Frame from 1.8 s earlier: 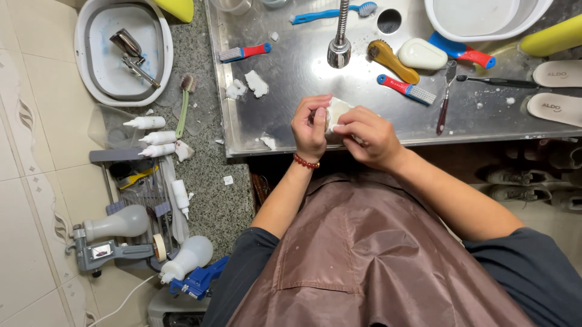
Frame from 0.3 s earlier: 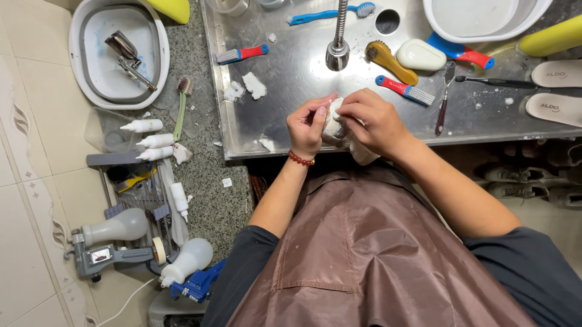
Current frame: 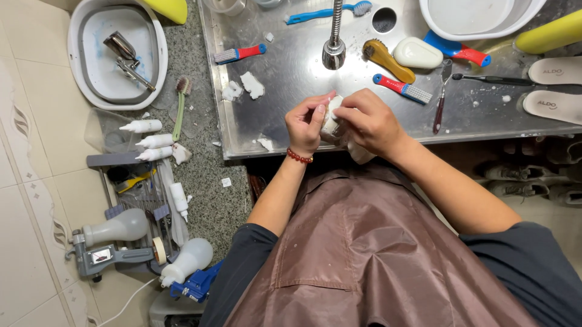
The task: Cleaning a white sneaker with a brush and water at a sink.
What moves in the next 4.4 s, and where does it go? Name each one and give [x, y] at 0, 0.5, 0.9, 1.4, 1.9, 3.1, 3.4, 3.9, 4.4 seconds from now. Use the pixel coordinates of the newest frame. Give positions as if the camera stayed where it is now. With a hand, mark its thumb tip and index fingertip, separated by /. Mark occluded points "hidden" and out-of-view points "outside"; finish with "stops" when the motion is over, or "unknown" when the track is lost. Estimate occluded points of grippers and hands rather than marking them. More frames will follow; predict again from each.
white and beige sneaker: [346, 134] [343, 135] [346, 132] [343, 124] [352, 109] [352, 104] [354, 108] [366, 117] [357, 130]
small white sponge piece: [334, 113] [327, 118] [336, 108] [333, 105] [335, 120] [329, 108] [338, 114] [345, 103] [349, 111]
left hand: [322, 105]/[330, 101] [323, 104]/[330, 100] [321, 103]/[329, 99] [324, 97]/[328, 95] [317, 89]/[319, 88] [308, 89]/[309, 90] [312, 95]/[313, 95] [333, 104]/[331, 98] [344, 116]/[345, 108]
right hand: [346, 123]/[337, 110] [338, 129]/[329, 116] [344, 118]/[340, 107] [342, 114]/[339, 106] [341, 127]/[337, 118] [335, 112]/[334, 105] [341, 117]/[342, 112] [351, 107]/[352, 100] [356, 121]/[349, 113]

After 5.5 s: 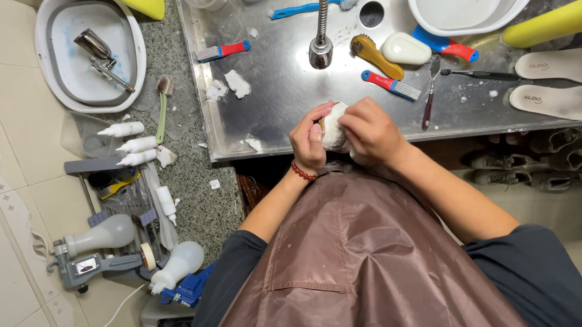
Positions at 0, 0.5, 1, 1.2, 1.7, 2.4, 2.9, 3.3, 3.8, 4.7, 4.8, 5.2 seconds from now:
white and beige sneaker: [340, 134] [338, 134] [344, 139] [339, 135] [338, 131] [343, 131] [339, 114] [341, 111] [345, 110] stops
small white sponge piece: [339, 119] [326, 129] [338, 118] [329, 128] [335, 123] [331, 116] outside outside [350, 56] [283, 68] stops
left hand: [315, 124]/[327, 110] [313, 124]/[326, 111] [315, 124]/[327, 111] [315, 122]/[327, 110] [313, 119]/[325, 106] [315, 117]/[327, 107] [295, 84]/[305, 79] [300, 76]/[314, 69] [319, 77]/[317, 64] [300, 78]/[306, 68] [307, 71]/[311, 63] [313, 68]/[317, 63]
right hand: [345, 128]/[341, 121] [332, 139]/[329, 130] [340, 124]/[340, 118] [337, 137]/[332, 130] [337, 129]/[335, 124] [333, 125]/[332, 120] outside outside [348, 55]/[348, 57] [322, 72]/[317, 73] [325, 69]/[320, 70] [335, 69]/[329, 64]

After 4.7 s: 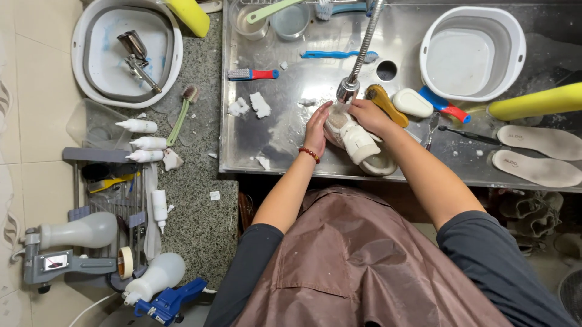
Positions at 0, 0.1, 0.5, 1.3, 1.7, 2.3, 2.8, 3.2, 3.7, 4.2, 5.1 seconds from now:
white and beige sneaker: [358, 144] [361, 143] [362, 142] [359, 139] [367, 137] [359, 137] [373, 133] [375, 132] [358, 124] [336, 121] [303, 120]
left hand: [326, 111]/[331, 103] [332, 106]/[336, 99] [338, 104]/[341, 101] [329, 107]/[336, 100] [353, 98]/[347, 97] [329, 104]/[335, 102] [329, 101]/[335, 101] [347, 110]/[339, 101] [314, 95]/[319, 94] [303, 101]/[302, 99] [255, 114]/[259, 112]
right hand: [346, 109]/[340, 109] [350, 106]/[344, 106] [360, 108]/[354, 103] [372, 119]/[370, 120] [386, 129]/[383, 123] [403, 130]/[384, 137] [420, 130]/[398, 124] [420, 132]/[397, 128] [392, 130]/[380, 126] [374, 120]/[363, 119] [325, 111]/[322, 112]

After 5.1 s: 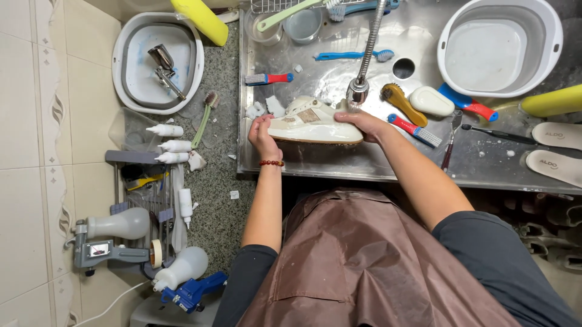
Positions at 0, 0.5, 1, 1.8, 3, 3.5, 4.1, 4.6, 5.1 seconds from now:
white and beige sneaker: [314, 124] [314, 125] [316, 127] [317, 131] [313, 125] [369, 129] [385, 131] [374, 131] [383, 135]
left hand: [266, 120]/[270, 117] [268, 128]/[271, 128] [273, 129]/[274, 126] [275, 140]/[280, 137] [268, 131]/[275, 127] [320, 112]/[327, 109] [341, 96]/[346, 100] [361, 125]/[343, 108] [354, 109]/[350, 106]
right hand: [335, 115]/[333, 116] [335, 104]/[347, 111] [339, 101]/[339, 109] [353, 111]/[346, 114] [340, 106]/[344, 111] [428, 115]/[408, 118] [425, 146]/[420, 135] [398, 142]/[404, 131] [418, 150]/[424, 135]

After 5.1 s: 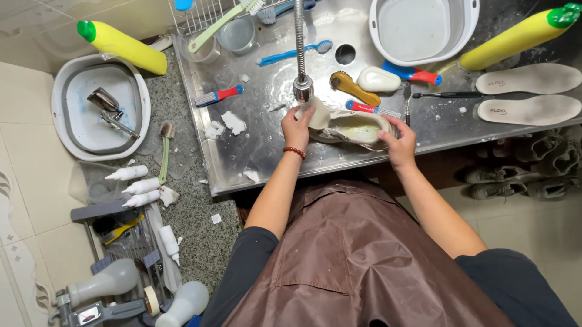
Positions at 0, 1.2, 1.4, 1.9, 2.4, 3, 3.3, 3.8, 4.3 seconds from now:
white and beige sneaker: [346, 126] [343, 131] [343, 131] [348, 131] [340, 128] [301, 131] [293, 132] [282, 127] [286, 132]
left hand: [312, 109]/[308, 106] [301, 110]/[298, 108] [299, 106]/[306, 105] [310, 101]/[311, 99] [299, 97]/[305, 94] [264, 111]/[248, 88] [267, 115]/[234, 102] [294, 132]/[261, 112] [292, 131]/[264, 114]
right hand: [381, 132]/[383, 117] [373, 136]/[374, 121] [374, 136]/[374, 121] [373, 133]/[373, 119] [358, 134]/[366, 117] [335, 114]/[330, 115] [329, 121]/[322, 123] [306, 137]/[302, 137] [300, 127]/[302, 136]

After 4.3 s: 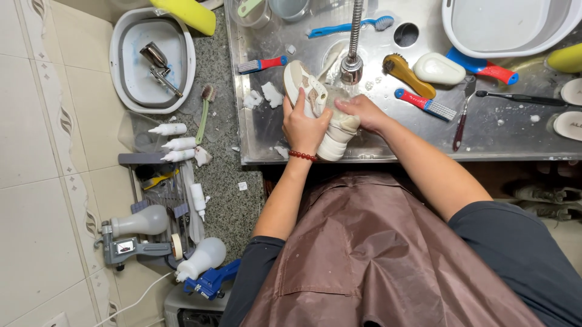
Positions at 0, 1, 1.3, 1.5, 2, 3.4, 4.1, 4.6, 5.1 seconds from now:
white and beige sneaker: [321, 109] [321, 78] [324, 71] [320, 63] [329, 62] [385, 78] [393, 87] [379, 94] [392, 84]
left hand: [328, 110]/[301, 87] [329, 105]/[313, 76] [328, 100]/[317, 71] [331, 98]/[300, 71] [324, 94]/[306, 70] [363, 86]/[356, 87] [374, 78]/[367, 76] [370, 83]/[367, 79] [369, 89]/[366, 90]
right hand: [337, 105]/[338, 114] [335, 89]/[337, 83] [339, 109]/[340, 110] [337, 93]/[340, 89] [330, 108]/[336, 110] [392, 73]/[425, 45] [409, 85]/[407, 76] [400, 88]/[398, 80] [420, 79]/[408, 69]

